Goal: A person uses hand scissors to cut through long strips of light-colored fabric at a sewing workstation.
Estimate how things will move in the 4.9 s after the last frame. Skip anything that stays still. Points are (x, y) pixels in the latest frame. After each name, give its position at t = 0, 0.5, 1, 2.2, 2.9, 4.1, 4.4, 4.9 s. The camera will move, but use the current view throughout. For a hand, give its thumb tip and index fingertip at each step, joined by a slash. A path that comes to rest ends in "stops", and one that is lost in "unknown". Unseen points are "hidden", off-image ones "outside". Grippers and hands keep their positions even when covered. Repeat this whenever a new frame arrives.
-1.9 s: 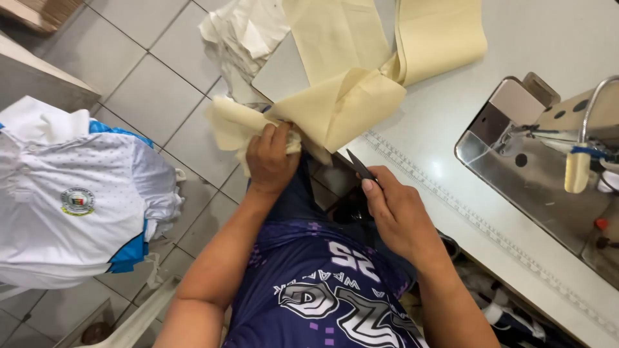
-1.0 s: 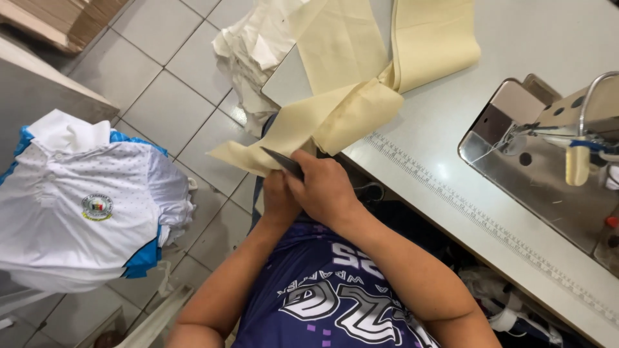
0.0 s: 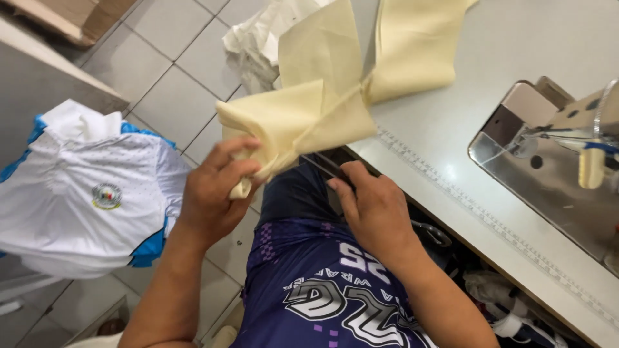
black scissors: (353, 186) (321, 224) (346, 222) (426, 167) (392, 255) (461, 160) (461, 164) (443, 150)
long cream fabric strip: (366, 82) (368, 97) (395, 93) (376, 103) (374, 85) (372, 69) (375, 65) (370, 66)
bunch of cream fabric pieces: (266, 135) (257, 198) (299, 185) (253, 213) (228, 155) (310, 143) (319, 149) (325, 150)
left hand: (265, 176)/(261, 172) (266, 233)/(250, 203) (306, 205)/(313, 197) (238, 238)/(222, 237) (320, 133)/(291, 119) (372, 150)/(356, 119) (357, 133)/(350, 133) (362, 124)/(345, 137)
right hand: (333, 180)/(341, 178) (285, 226)/(293, 215) (313, 222)/(319, 210) (388, 145)/(399, 139) (357, 252)/(363, 240) (414, 133)/(421, 139) (419, 136)/(424, 139) (396, 116)/(402, 122)

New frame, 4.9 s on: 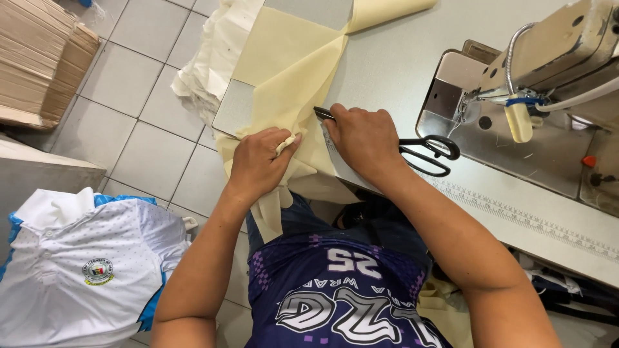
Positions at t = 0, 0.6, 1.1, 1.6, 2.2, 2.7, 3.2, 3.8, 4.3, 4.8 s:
black scissors: (385, 140) (390, 140) (410, 166) (270, 257) (301, 250) (353, 166) (355, 192) (371, 221) (329, 236) (326, 240)
long cream fabric strip: (300, 77) (300, 73) (303, 82) (257, 161) (279, 132) (297, 109) (300, 114) (300, 122) (310, 144) (319, 139)
bunch of cream fabric pieces: (271, 174) (274, 170) (248, 204) outside outside (193, 285) (213, 219) (199, 214) (198, 275) (215, 276)
left hand: (297, 140)/(287, 156) (294, 148)/(284, 153) (237, 198)/(250, 185) outside outside (211, 237)/(209, 221) (238, 172)/(242, 154) (234, 215)/(227, 206) (252, 266)/(264, 252) (262, 291)/(270, 273)
right hand: (330, 122)/(339, 124) (338, 119)/(346, 123) (360, 151)/(372, 149) (221, 260)/(241, 260) (258, 266)/(264, 244) (315, 162)/(313, 155) (317, 201)/(317, 196) (349, 218)/(350, 218) (299, 237)/(300, 230) (289, 258)/(280, 242)

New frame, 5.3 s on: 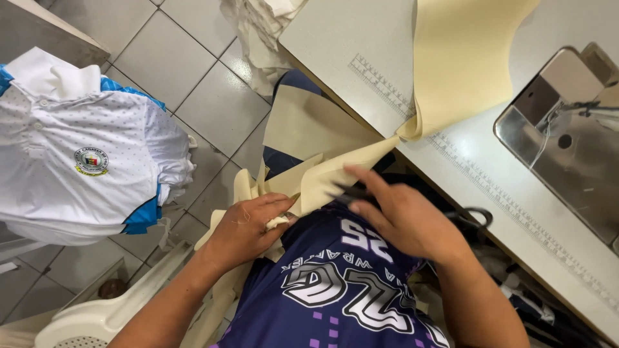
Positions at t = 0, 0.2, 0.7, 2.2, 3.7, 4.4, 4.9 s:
black scissors: (401, 207) (387, 179) (399, 218) (482, 216) (421, 267) (448, 346) outside
long cream fabric strip: (435, 97) (444, 88) (430, 104) (476, 88) (408, 118) (426, 92) (426, 92)
bunch of cream fabric pieces: (251, 208) (248, 199) (229, 181) (333, 183) (303, 245) outside (438, 312)
left hand: (291, 220)/(298, 205) (290, 232)/(294, 210) (254, 202)/(252, 195) (415, 189)/(403, 169) (355, 280)/(328, 281) outside outside
right hand: (355, 206)/(349, 168) (340, 173)/(337, 143) (353, 216)/(339, 197) (476, 201)/(467, 187) (385, 247)/(383, 229) outside/(492, 346) (472, 341)/outside

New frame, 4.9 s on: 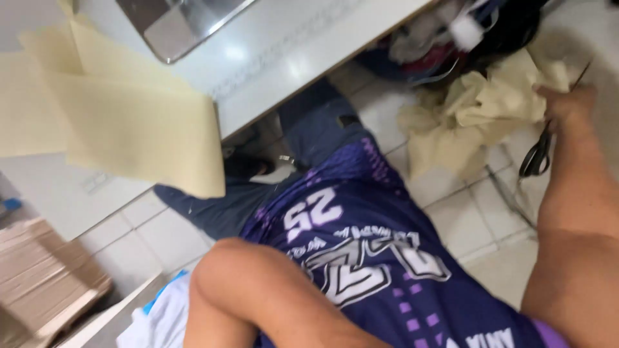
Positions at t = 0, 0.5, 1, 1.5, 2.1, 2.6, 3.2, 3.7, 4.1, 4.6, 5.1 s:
black scissors: (553, 124) (373, 136) (277, 195) (174, 211) (153, 214) (178, 239) (155, 239) (166, 207) (149, 303) (146, 224) (144, 169)
long cream fabric strip: (126, 116) (126, 116) (92, 165) (90, 152) (83, 162) (138, 163) (117, 134) (91, 109) (104, 200) (103, 147) (101, 119)
bunch of cream fabric pieces: (479, 106) (441, 128) (441, 128) (441, 128) (441, 128) hidden hidden hidden hidden hidden hidden
bunch of cream fabric pieces: hidden hidden hidden hidden hidden hidden hidden hidden outside (119, 319) (124, 293)
left hand: (370, 219)/(371, 174) (209, 184)/(182, 148) (102, 252)/(107, 255) (130, 291)/(131, 280) (109, 293)/(77, 280) (179, 291)/(170, 284) (170, 282)/(138, 274) (85, 215)/(80, 217) outside (114, 341)/(111, 331) (142, 249)/(122, 236)
right hand: (530, 85)/(545, 92) (344, 142)/(350, 137) (260, 196)/(282, 204) (161, 231)/(177, 226) (142, 233)/(156, 223) (168, 260)/(167, 252) (127, 261)/(135, 250) (140, 215)/(148, 209) (142, 331)/(135, 321) (116, 252)/(127, 217) (115, 193)/(141, 183)

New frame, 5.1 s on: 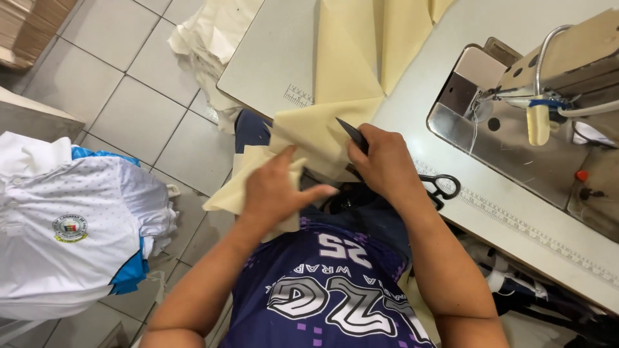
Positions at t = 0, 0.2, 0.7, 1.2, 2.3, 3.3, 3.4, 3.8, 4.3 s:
black scissors: (387, 159) (352, 157) (351, 184) (329, 197) (325, 219) (385, 217) (358, 213) (318, 237) (380, 209)
long cream fabric strip: (353, 82) (339, 75) (319, 77) (333, 79) (353, 83) (362, 73) (343, 85) (357, 112) (373, 112)
bunch of cream fabric pieces: (253, 184) (259, 176) (252, 188) (246, 179) (219, 239) (290, 166) (256, 182) (224, 219) (260, 205)
left hand: (338, 193)/(295, 151) (337, 170)/(299, 151) (249, 160)/(250, 176) (234, 161)/(209, 114) (223, 282)/(228, 277) (280, 153)/(288, 144) (243, 187)/(252, 176) (263, 246)/(240, 202) (257, 222)/(271, 214)
right hand: (348, 139)/(362, 155) (315, 146)/(325, 152) (329, 179)/(333, 183) (293, 185)/(299, 184) (288, 210)/(289, 202) (362, 209)/(361, 207) (330, 203)/(335, 197) (275, 234)/(276, 223) (352, 197)/(349, 189)

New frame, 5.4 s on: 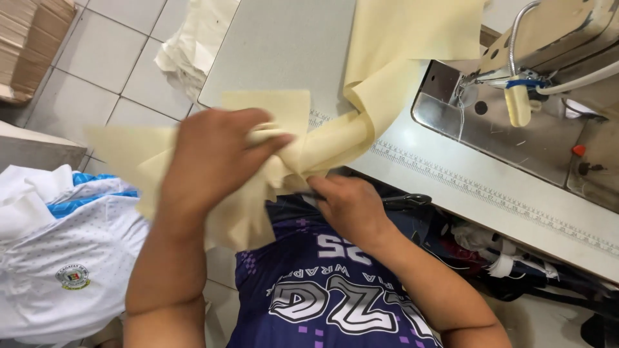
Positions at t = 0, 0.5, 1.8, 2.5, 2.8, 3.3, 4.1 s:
black scissors: (353, 198) (352, 223) (355, 232) (388, 203) (420, 195) (312, 241) (409, 169)
long cream fabric strip: (387, 77) (356, 66) (330, 79) (389, 80) (405, 75) (301, 120) (361, 94)
bunch of cream fabric pieces: (232, 169) (269, 188) (223, 239) (304, 208) (328, 218) (226, 269) (210, 243)
left hand: (289, 139)/(270, 127) (273, 154)/(272, 144) (205, 233)/(219, 221) (350, 182)/(344, 171) (387, 198)/(386, 193) (236, 267)/(225, 269) (203, 234)/(196, 227)
right hand: (318, 199)/(316, 189) (321, 224)/(318, 195) (319, 239)/(316, 230) (364, 193)/(368, 194) (395, 183)/(403, 180) (270, 243)/(280, 236) (352, 144)/(371, 132)

